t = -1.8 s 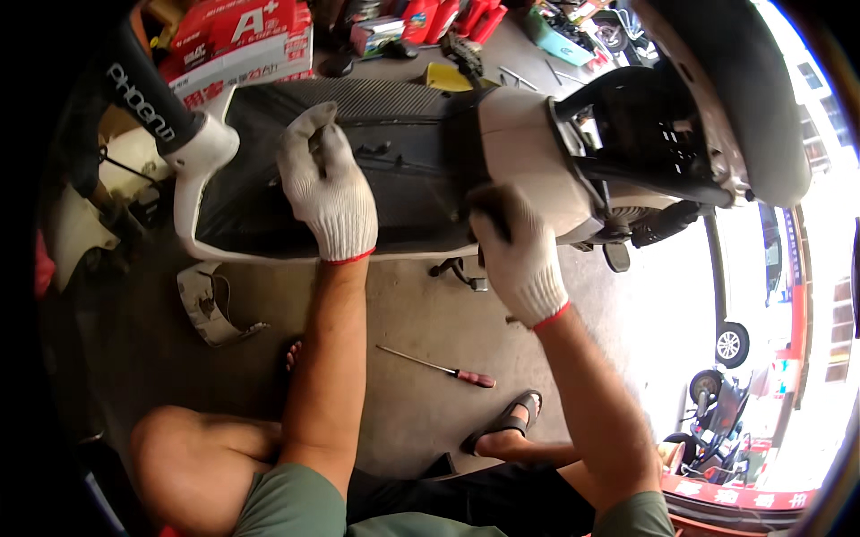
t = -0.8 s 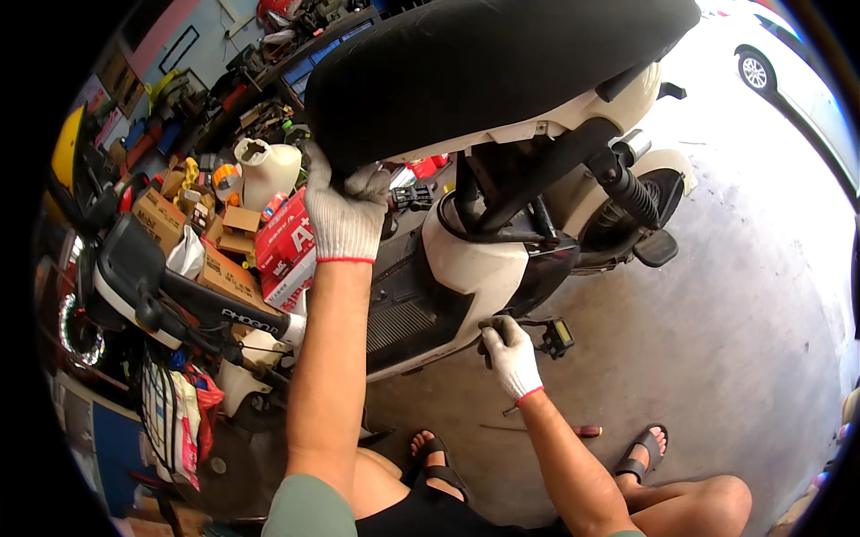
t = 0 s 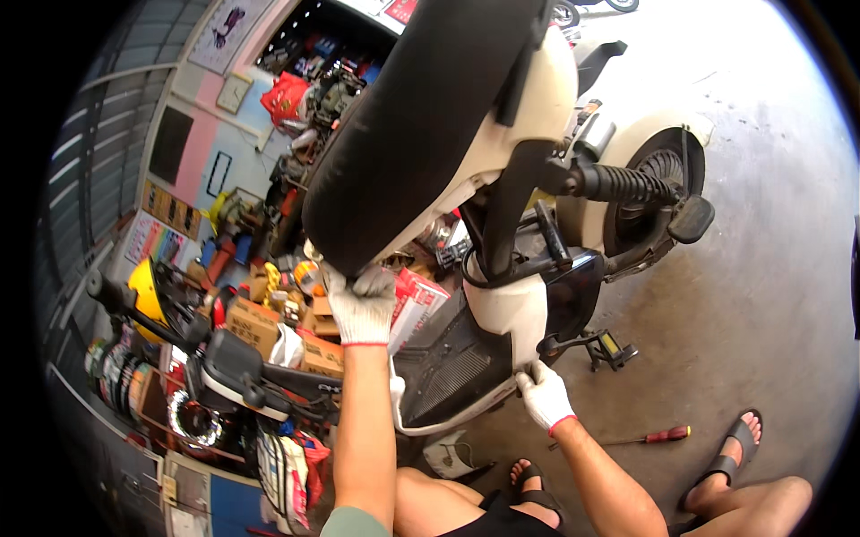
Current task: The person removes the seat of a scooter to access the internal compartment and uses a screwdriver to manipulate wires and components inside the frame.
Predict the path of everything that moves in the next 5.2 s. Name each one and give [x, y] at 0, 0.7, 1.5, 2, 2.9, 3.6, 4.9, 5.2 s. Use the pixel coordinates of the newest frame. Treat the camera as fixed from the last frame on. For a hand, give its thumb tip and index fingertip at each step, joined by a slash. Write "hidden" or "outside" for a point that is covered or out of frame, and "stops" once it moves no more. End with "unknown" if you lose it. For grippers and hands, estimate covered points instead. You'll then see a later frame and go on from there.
black scooter seat: [423, 128] [422, 86] [411, 117] [370, 134] [387, 135] [321, 118] [221, 361] [229, 358]
metal T-handle socket wrench: [552, 444] [573, 439] [570, 443] hidden hidden hidden [647, 427] [647, 427]
left hand: [323, 256]/[345, 265] [326, 249]/[339, 257] [309, 236]/[334, 236] [299, 278]/[326, 274] [306, 282]/[330, 279] [294, 296]/[317, 287] [354, 394]/[378, 383] [355, 396]/[378, 383]
right hand: [520, 373]/[520, 371] [529, 357]/[528, 353] [540, 373]/[540, 374] [532, 393]/[533, 393] [449, 230]/[449, 208] [310, 195]/[328, 161] [321, 462]/[289, 415] [324, 456]/[292, 411]

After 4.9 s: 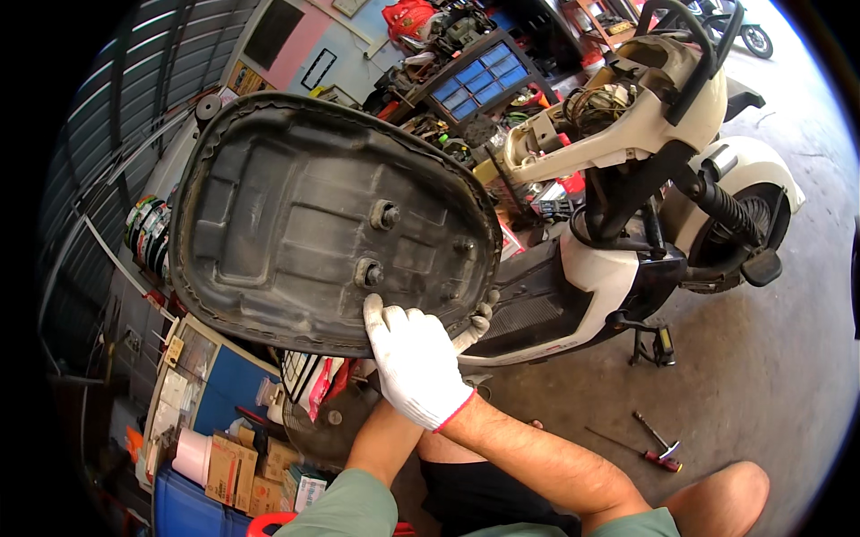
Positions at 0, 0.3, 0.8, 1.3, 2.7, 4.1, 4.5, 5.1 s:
black scooter seat: [333, 222] [340, 222] [346, 218] [346, 216] [428, 209] [359, 459] [341, 462] hidden
left hand: [429, 300]/[456, 297] [429, 302]/[455, 298] [436, 306]/[460, 298] [439, 311]/[463, 302] [395, 317]/[416, 296] [432, 522]/[429, 523] [420, 519]/[414, 522] [400, 349]/[405, 341]
right hand: [389, 352]/[378, 296] [393, 348]/[382, 294] [398, 349]/[390, 292] [404, 349]/[394, 290] [407, 359]/[406, 322] [382, 495]/[394, 477] [369, 474]/[361, 467] [574, 443]/[579, 428]

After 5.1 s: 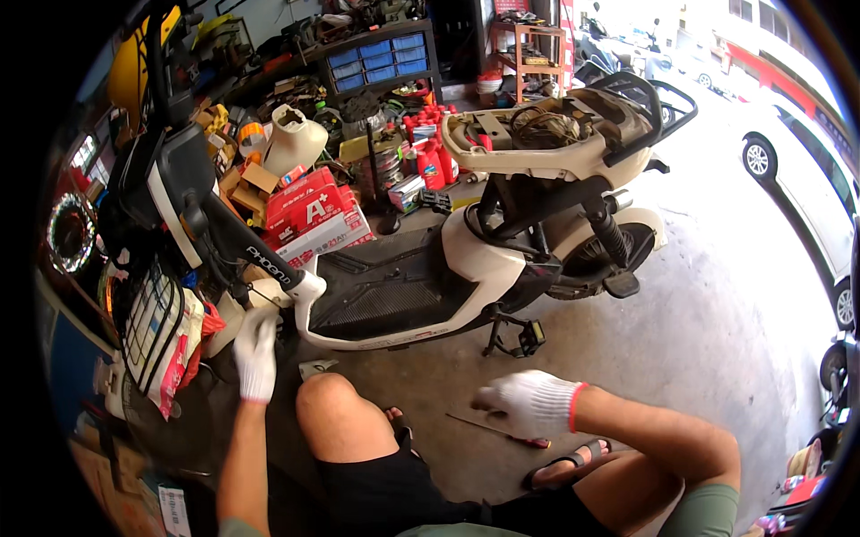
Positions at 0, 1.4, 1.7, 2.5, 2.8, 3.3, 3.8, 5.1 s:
left hand: [269, 323]/[272, 315] [522, 222]/[509, 205] [521, 222]/[514, 206] [499, 217]/[514, 205] [502, 214]/[509, 205] [508, 213]/[513, 202] stops
right hand: [490, 420]/[485, 406] [579, 380]/[579, 365] [573, 379]/[573, 365] [569, 377]/[568, 364] [573, 381]/[572, 366] [574, 383]/[574, 368] [573, 382]/[573, 368] [560, 383]/[564, 371]

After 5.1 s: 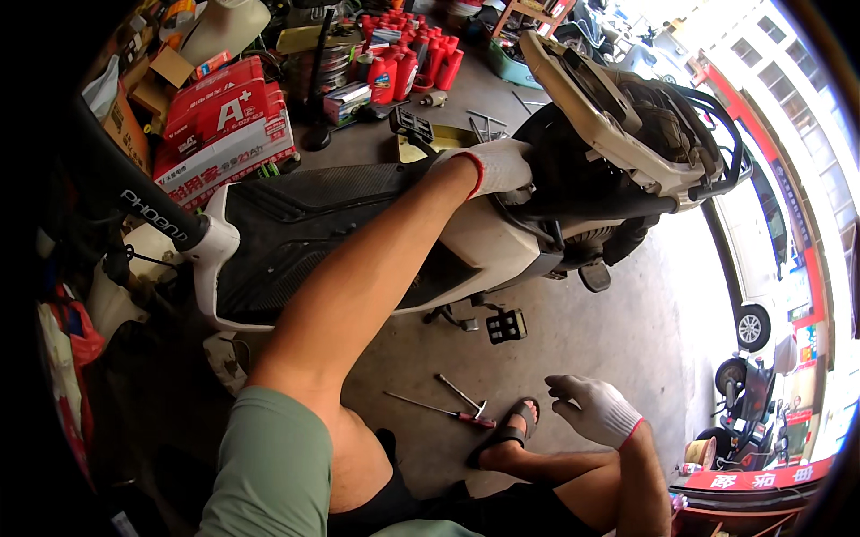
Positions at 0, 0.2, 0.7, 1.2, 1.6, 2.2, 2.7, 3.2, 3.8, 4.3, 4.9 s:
left hand: [525, 180]/[532, 166] [524, 181]/[535, 169] [528, 183]/[535, 175] [534, 185]/[532, 168] [524, 183]/[534, 171] [523, 180]/[520, 169] [514, 178]/[512, 166] [526, 184]/[527, 171] [532, 181]/[533, 168] stops
right hand: [557, 401]/[554, 382] [555, 401]/[549, 378] [559, 388]/[555, 368] [557, 381]/[553, 358] [555, 387]/[551, 366] [551, 406]/[545, 379] [562, 414]/[557, 387] [565, 238]/[572, 180] [561, 151]/[581, 154] [559, 152]/[570, 161] [559, 153]/[557, 165]

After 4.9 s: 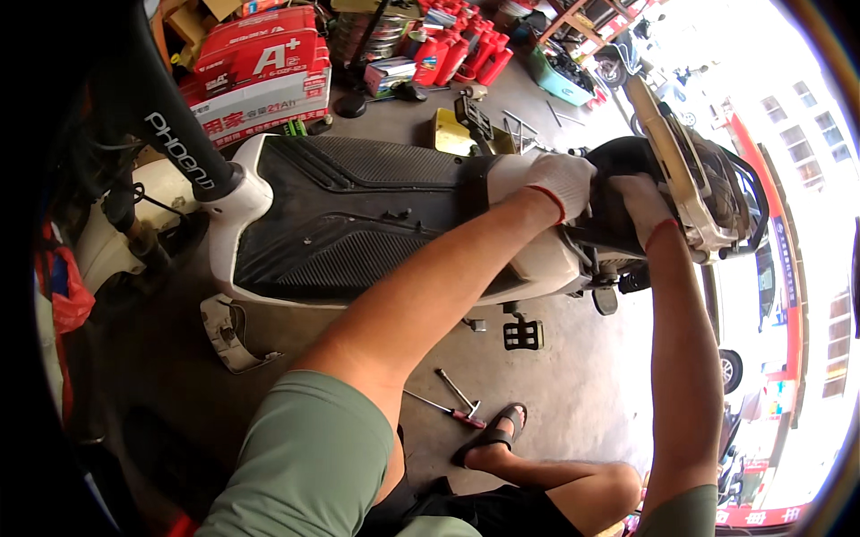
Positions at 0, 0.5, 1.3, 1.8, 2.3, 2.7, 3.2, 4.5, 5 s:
left hand: [584, 195]/[581, 183] [586, 162]/[577, 167] [438, 181]/[439, 183] [440, 168]/[443, 168] [478, 163]/[477, 160] [502, 166]/[502, 161] [575, 225]/[582, 206] [581, 225]/[581, 197] [595, 214]/[587, 198]
right hand: [610, 183]/[604, 192] [608, 184]/[604, 188] [611, 184]/[607, 181] [613, 189]/[611, 189] [561, 238]/[571, 207] [609, 356]/[611, 339] [621, 399]/[615, 389] [616, 421]/[612, 410] [615, 414]/[608, 404]

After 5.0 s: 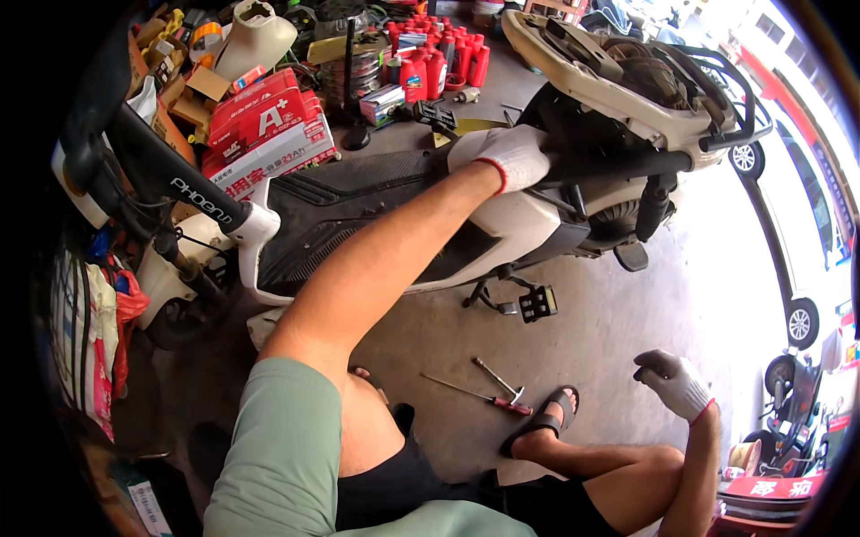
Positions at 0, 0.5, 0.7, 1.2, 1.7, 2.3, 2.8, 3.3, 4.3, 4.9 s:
red-handled screwdriver: [484, 397] [484, 397] [484, 397] [484, 397] [480, 395] [464, 381] [457, 194] [453, 148] [469, 76] [472, 81]
left hand: [555, 157]/[550, 147] [547, 159]/[548, 155] [544, 161]/[545, 153] [544, 159]/[550, 149] [465, 132]/[484, 125] [446, 155]/[459, 154] [421, 167]/[420, 171] [361, 179]/[364, 137] [380, 49]/[399, 10] [398, 37]/[415, 13]
right hand: [649, 374]/[641, 364] [639, 365]/[631, 356] [639, 366]/[631, 356] [636, 371]/[630, 362] [510, 402]/[511, 395] [459, 391]/[468, 388] [519, 158]/[493, 165] [533, 127]/[510, 131] [550, 101]/[525, 92] [525, 93]/[498, 81]

